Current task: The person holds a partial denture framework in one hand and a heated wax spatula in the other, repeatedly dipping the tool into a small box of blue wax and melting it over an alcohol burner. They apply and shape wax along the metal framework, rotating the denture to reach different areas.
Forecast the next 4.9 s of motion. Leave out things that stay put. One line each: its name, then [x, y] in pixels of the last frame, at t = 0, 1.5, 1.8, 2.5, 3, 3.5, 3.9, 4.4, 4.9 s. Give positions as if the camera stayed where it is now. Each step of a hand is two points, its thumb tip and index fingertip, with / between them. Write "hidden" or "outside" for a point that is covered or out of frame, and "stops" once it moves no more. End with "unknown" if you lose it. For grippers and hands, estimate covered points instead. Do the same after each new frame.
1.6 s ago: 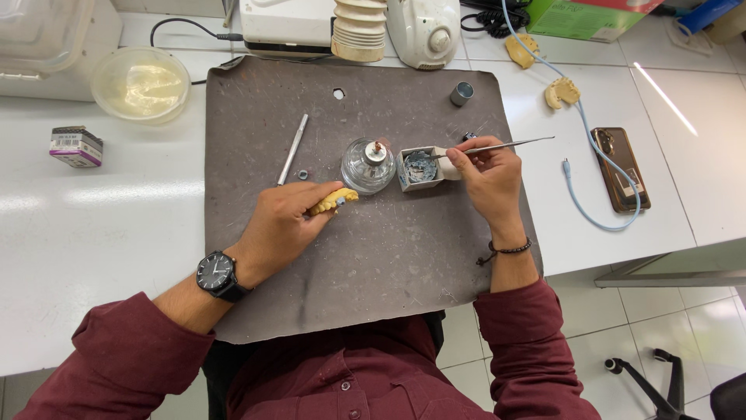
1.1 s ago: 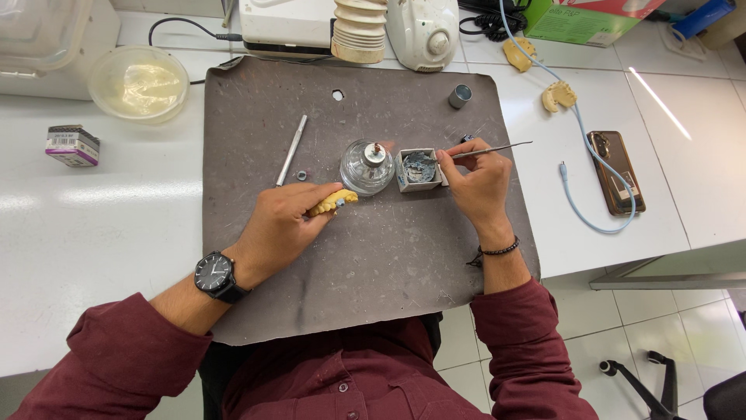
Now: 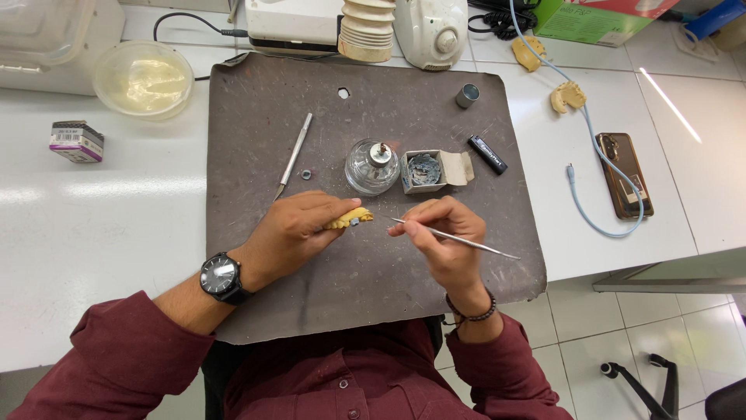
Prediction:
yellow dental cast with blue wax: [351, 217] [347, 213] [347, 213] [348, 212] [334, 197] stops
metal wax spatula: [455, 239] [411, 256] [411, 256] [418, 255] [445, 216] [415, 199] [416, 198] [453, 198] [484, 177]
left hand: [346, 231]/[360, 200] [342, 226]/[355, 195] [340, 225]/[355, 196] [341, 225]/[356, 195] [334, 208]/[342, 180] stops
right hand: [411, 221]/[414, 220] [377, 232]/[386, 237] [377, 231]/[386, 236] [384, 226]/[394, 231] [416, 183]/[423, 179] [394, 175]/[404, 169] [393, 174]/[403, 169] [422, 166]/[429, 157] [447, 166]/[459, 170]

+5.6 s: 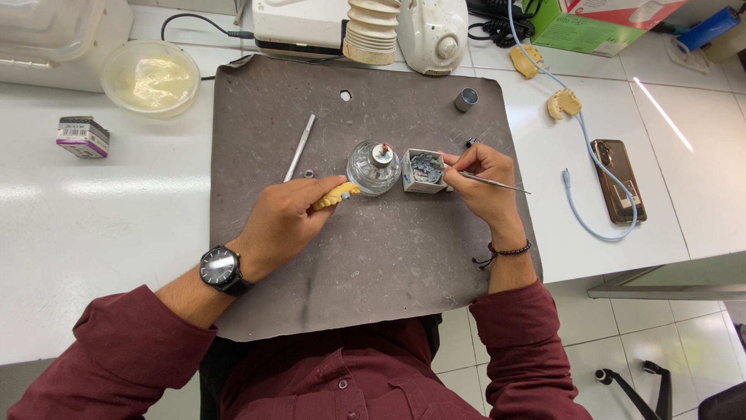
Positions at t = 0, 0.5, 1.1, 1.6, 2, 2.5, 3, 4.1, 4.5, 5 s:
yellow dental cast with blue wax: [337, 195] [340, 198] [347, 205] [346, 205] [345, 205] [344, 199] [328, 181] [321, 175] [313, 179] [309, 171]
metal wax spatula: [478, 178] [461, 214] [427, 242] [424, 243] [422, 243] [475, 234] [428, 203] [421, 201] [440, 193] [485, 178]
left hand: [336, 205]/[345, 178] [344, 210]/[354, 187] [345, 217]/[356, 184] [343, 219]/[354, 185] [344, 218]/[355, 185] [340, 212]/[350, 181] [329, 186]/[338, 168] [327, 197]/[324, 143] [332, 195]/[309, 147] [323, 180]/[319, 134]
right hand: [447, 167]/[457, 173] [422, 201]/[432, 197] [387, 216]/[399, 224] [384, 217]/[395, 225] [380, 216]/[392, 223] [423, 201]/[436, 203] [413, 184]/[417, 176] [404, 182]/[410, 174] [419, 178]/[426, 168] [447, 170]/[460, 172]

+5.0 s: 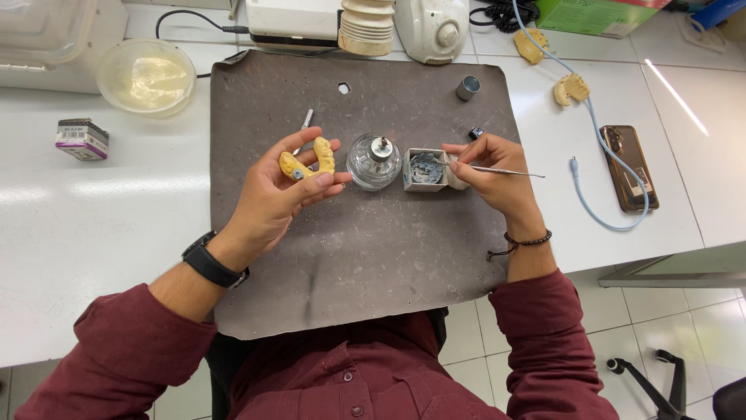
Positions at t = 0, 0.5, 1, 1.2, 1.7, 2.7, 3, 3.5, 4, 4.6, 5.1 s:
yellow dental cast with blue wax: [309, 167] [318, 175] [323, 181] [315, 182] [315, 182] [316, 185] [313, 169] [316, 166] [320, 171] stops
metal wax spatula: [490, 169] [489, 164] [514, 199] [416, 227] [383, 234] [393, 231] [445, 213] [438, 191] [435, 191] [493, 179] [489, 169]
left hand: [323, 176]/[319, 130] [291, 146]/[329, 128] [298, 169]/[337, 143] [292, 156]/[330, 145] [297, 162]/[338, 151] [291, 163]/[333, 149] [322, 191]/[312, 140] [318, 196]/[316, 141] [319, 198]/[326, 149] stops
right hand: [450, 162]/[464, 163] [456, 156]/[468, 161] [488, 191]/[487, 184] [383, 217]/[394, 217] [347, 213]/[360, 221] [358, 211]/[373, 216] [405, 182]/[415, 182] [418, 169]/[424, 167] [414, 170]/[420, 169] [456, 166]/[469, 169] [450, 163]/[464, 166]

